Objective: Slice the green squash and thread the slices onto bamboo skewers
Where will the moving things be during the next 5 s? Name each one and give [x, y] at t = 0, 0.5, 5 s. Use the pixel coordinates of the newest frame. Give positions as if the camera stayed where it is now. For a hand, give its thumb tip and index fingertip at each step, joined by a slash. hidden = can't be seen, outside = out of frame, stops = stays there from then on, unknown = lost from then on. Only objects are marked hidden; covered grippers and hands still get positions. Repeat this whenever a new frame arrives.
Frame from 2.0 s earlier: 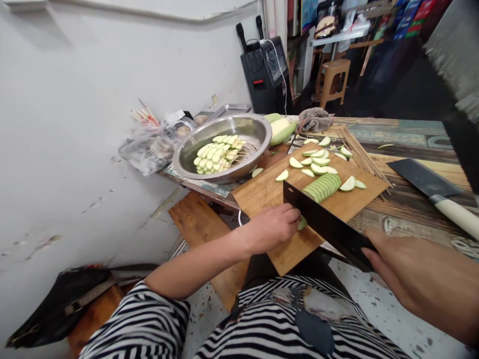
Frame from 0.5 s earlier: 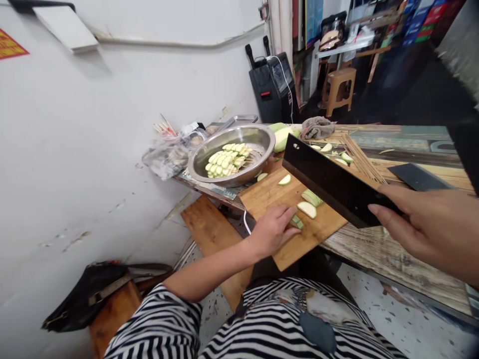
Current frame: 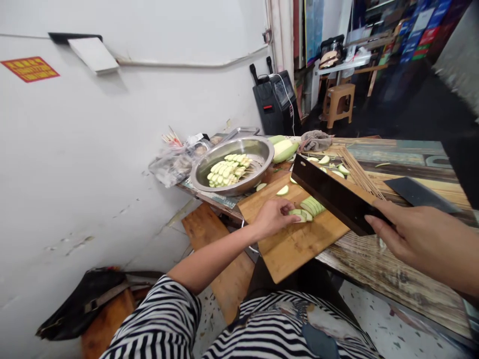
black cleaver with brown wooden handle: [337, 196] [326, 210] hidden
small squash end piece: [297, 214] [294, 225] hidden
left hand: [301, 219]/[295, 215] [299, 234]/[297, 227] [251, 193]/[255, 190]
right hand: [370, 218]/[368, 215] [354, 228]/[359, 232] unknown

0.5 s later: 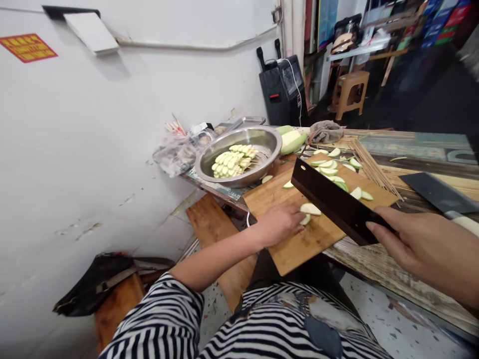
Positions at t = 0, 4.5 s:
left hand: [307, 229]/[304, 221] [257, 185]/[260, 183]

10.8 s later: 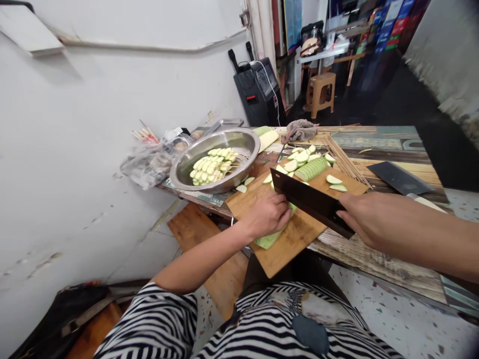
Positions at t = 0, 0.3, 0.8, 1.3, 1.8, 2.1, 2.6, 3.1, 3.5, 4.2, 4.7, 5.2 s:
black cleaver with brown wooden handle: [313, 203] [314, 210] [310, 212] [308, 209] [303, 211] [305, 218] [299, 218] [295, 216] [294, 215] [287, 220] [288, 227] [284, 232]
left hand: [293, 211]/[291, 212] [292, 210]/[289, 213] [290, 213]/[286, 214] [288, 217]/[282, 217] [286, 218]/[278, 220] [285, 223]/[279, 220] [283, 225]/[278, 223] [283, 227]/[276, 225] [275, 229]/[274, 225] [274, 229]/[268, 229] [264, 254]/[270, 230] [264, 247]/[268, 232]
right hand: [348, 218]/[349, 221] [343, 219]/[348, 228] [343, 227]/[346, 234] [342, 228]/[343, 237] [345, 234]/[340, 236] [333, 231]/[338, 240] [339, 239]/[335, 243] [339, 239]/[333, 240] [338, 241]/[335, 245] [328, 244]/[328, 250] [317, 238]/[326, 252] [320, 253]/[322, 264]

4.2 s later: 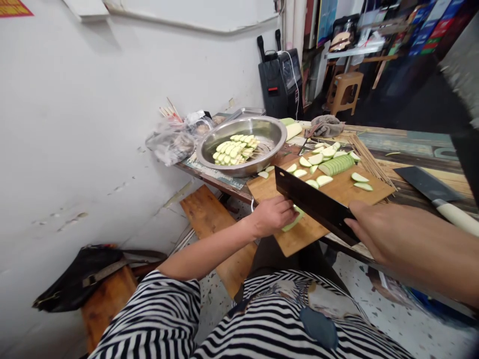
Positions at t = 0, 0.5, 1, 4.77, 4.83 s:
black cleaver with brown wooden handle: [317, 205] [316, 213] [312, 217] [472, 149] [464, 149]
green squash half: [295, 215] [293, 212] [291, 208] [319, 186] [320, 184]
left hand: [298, 215]/[291, 214] [288, 235]/[294, 215] [287, 230]/[291, 218] [306, 220]/[314, 202] [305, 218]/[315, 203]
right hand: [359, 231]/[359, 236] [346, 225]/[353, 239] [348, 239]/[349, 249] outside outside

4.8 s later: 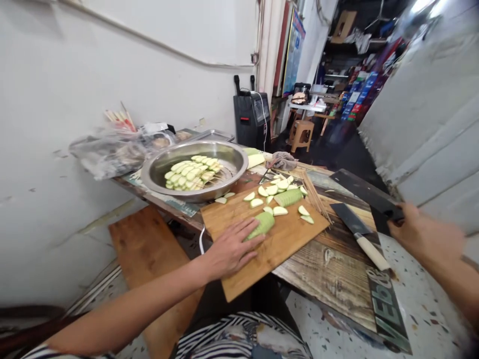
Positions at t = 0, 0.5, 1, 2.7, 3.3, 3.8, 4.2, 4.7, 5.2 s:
black cleaver with brown wooden handle: [367, 193] [349, 187] [337, 185] [342, 188] stops
green squash half: [260, 225] [265, 207] [259, 206] stops
thin bamboo skewer: hidden hidden hidden [324, 196] [322, 223] [309, 225] [293, 226] stops
half-moon squash slice: hidden hidden [285, 212] [285, 212] [287, 214] [283, 184] [268, 182] stops
left hand: [255, 252]/[265, 236] [250, 228]/[263, 220] [245, 216]/[252, 196] [268, 191]/[272, 186] [291, 211]/[292, 212] [287, 189]/[285, 179] [265, 179]/[267, 179] stops
right hand: [387, 213]/[399, 210] [350, 196]/[364, 200] [340, 193]/[351, 196] [319, 208]/[316, 207] [317, 214]/[316, 210] [307, 221]/[301, 213] [293, 232]/[288, 224] stops

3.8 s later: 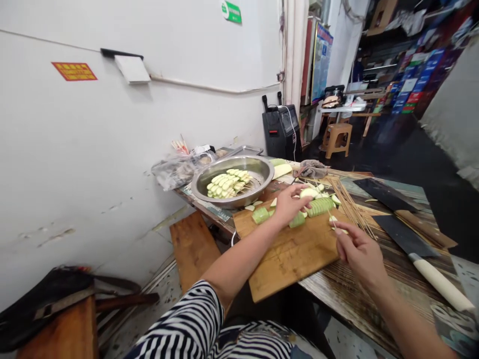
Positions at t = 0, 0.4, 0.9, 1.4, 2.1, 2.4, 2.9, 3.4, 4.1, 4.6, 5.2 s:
thin bamboo skewer: [339, 237] [320, 237] [321, 236] [321, 237] [325, 246] [334, 255] [326, 259] [328, 263] [327, 262] [328, 260] [331, 255]
half-moon squash slice: [308, 193] [293, 192] [292, 193] [293, 194] [297, 199] [298, 198] [300, 203] [303, 205] [304, 206] [309, 209] [317, 204]
left hand: [311, 198]/[309, 188] [289, 189]/[291, 188] [290, 190]/[291, 190] [292, 190]/[293, 190] [296, 194]/[298, 195] [296, 192]/[298, 192] [300, 195]/[299, 196] [303, 199]/[303, 198] [305, 199]/[304, 198] [310, 202]/[309, 203] [314, 199]/[321, 197]
right hand: [335, 232]/[329, 224] [320, 244]/[316, 235] [321, 241]/[316, 235] [320, 243]/[315, 237] [317, 239]/[311, 240] [320, 236]/[317, 240] [314, 241]/[314, 245] [314, 236]/[312, 240] [315, 236]/[310, 238] [318, 239]/[314, 237] [325, 236]/[323, 231]

